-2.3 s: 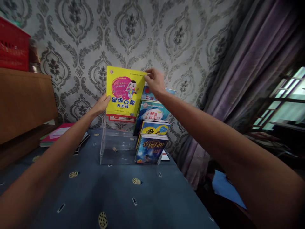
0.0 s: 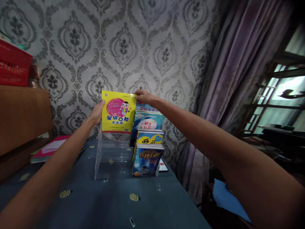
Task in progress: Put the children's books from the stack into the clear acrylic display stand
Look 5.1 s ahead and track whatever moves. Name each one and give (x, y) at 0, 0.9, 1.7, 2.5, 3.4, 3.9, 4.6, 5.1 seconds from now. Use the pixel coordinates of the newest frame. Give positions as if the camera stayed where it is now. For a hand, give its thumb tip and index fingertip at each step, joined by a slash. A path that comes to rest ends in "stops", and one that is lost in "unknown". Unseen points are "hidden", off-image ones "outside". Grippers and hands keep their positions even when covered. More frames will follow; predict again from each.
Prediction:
pink picture puzzle book: (52, 148) (52, 148) (60, 145) (55, 149) (49, 201) outside outside outside
left hand: (105, 100)/(111, 103) (107, 102)/(111, 104) (75, 147)/(69, 143) (55, 159)/(62, 154) (67, 211)/(64, 211) (60, 218)/(63, 205) outside/(97, 209) (81, 218)/(90, 202)
right hand: (135, 100)/(133, 99) (135, 97)/(133, 98) (125, 190)/(116, 195) (114, 218)/(106, 226) (113, 220)/(106, 227) (116, 223)/outside outside outside/(96, 206)

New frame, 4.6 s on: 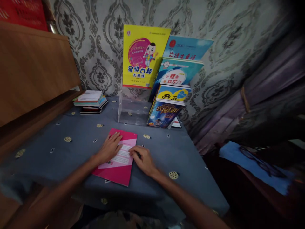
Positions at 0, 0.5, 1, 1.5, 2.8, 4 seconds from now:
pink picture puzzle book: (118, 156) (116, 155) (117, 152) (121, 146) stops
left hand: (120, 144)/(122, 137) (113, 138)/(117, 132) (114, 137)/(117, 131) (116, 133)/(117, 128) (115, 179)/(121, 168) (126, 179)/(134, 171)
right hand: (132, 152)/(126, 152) (120, 145)/(121, 135) (128, 141)/(129, 132) (130, 138)/(130, 130) (135, 172)/(128, 160) (122, 135)/(120, 129)

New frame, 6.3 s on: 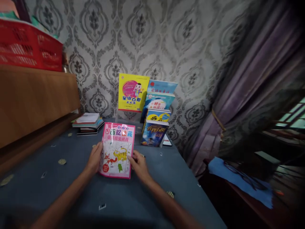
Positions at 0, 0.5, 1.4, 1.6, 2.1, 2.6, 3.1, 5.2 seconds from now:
pink picture puzzle book: (117, 150) (114, 165) (114, 162) (114, 163) (114, 164) (114, 165) (114, 164) (115, 162)
left hand: (104, 142)/(105, 144) (106, 152)/(107, 147) (111, 150)/(113, 145) (111, 150)/(114, 147) (104, 179)/(108, 170) (118, 202)/(121, 191) (116, 184)/(120, 183) unknown
right hand: (127, 156)/(126, 156) (126, 159)/(125, 157) (119, 179)/(119, 166) (121, 192)/(115, 182) (123, 188)/(117, 182) (124, 191)/(118, 185) (125, 185)/(120, 180) (128, 168)/(128, 155)

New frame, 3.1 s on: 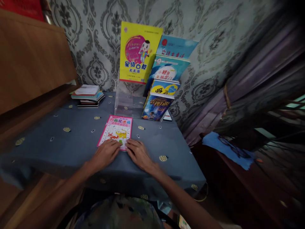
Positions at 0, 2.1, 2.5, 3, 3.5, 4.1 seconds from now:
pink picture puzzle book: (116, 132) (118, 131) (124, 118) (121, 127) (117, 125) (117, 121)
right hand: (127, 149)/(122, 145) (130, 137)/(130, 126) (134, 117)/(133, 113) (129, 128)/(129, 120) (133, 125)/(129, 122) (134, 124)/(131, 124)

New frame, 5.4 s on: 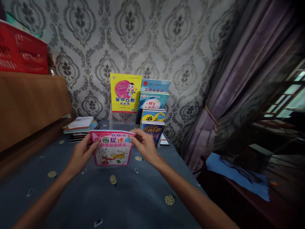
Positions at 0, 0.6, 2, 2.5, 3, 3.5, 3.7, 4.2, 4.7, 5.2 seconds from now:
pink picture puzzle book: (112, 148) (122, 97) (124, 105) (125, 107) (125, 107) (126, 106) (126, 107) (126, 107) (125, 108) (126, 109)
left hand: (100, 141)/(100, 140) (108, 92)/(106, 89) unknown
right hand: (129, 136)/(128, 136) (139, 87)/(138, 86) (138, 94)/(133, 87) (133, 115)/(128, 111) (134, 117)/(129, 113) (132, 118)/(128, 114) (132, 118)/(128, 114) (133, 119)/(129, 116) (132, 121)/(128, 117) (130, 134)/(126, 130)

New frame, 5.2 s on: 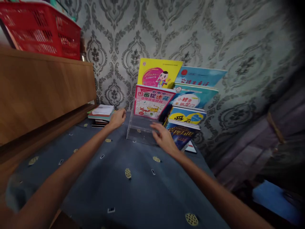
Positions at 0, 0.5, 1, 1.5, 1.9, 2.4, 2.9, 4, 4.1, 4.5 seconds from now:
thin white booklet: (103, 111) (104, 109) (104, 111) (103, 111) (103, 112) (102, 131) (115, 155) stops
left hand: (123, 114)/(125, 112) (108, 120)/(106, 112) (103, 118)/(106, 117) (104, 119)/(107, 116) (104, 119)/(108, 119) (104, 140)/(107, 141) (113, 149)/(115, 146) (116, 150)/(119, 147) (114, 148)/(118, 145) (103, 157)/(107, 153)
right hand: (153, 132)/(148, 126) (144, 156)/(139, 154) (143, 158)/(139, 155) (143, 158)/(138, 156) (143, 158)/(138, 156) (142, 159)/(137, 157) (142, 159)/(136, 157) (130, 160)/(131, 151) stops

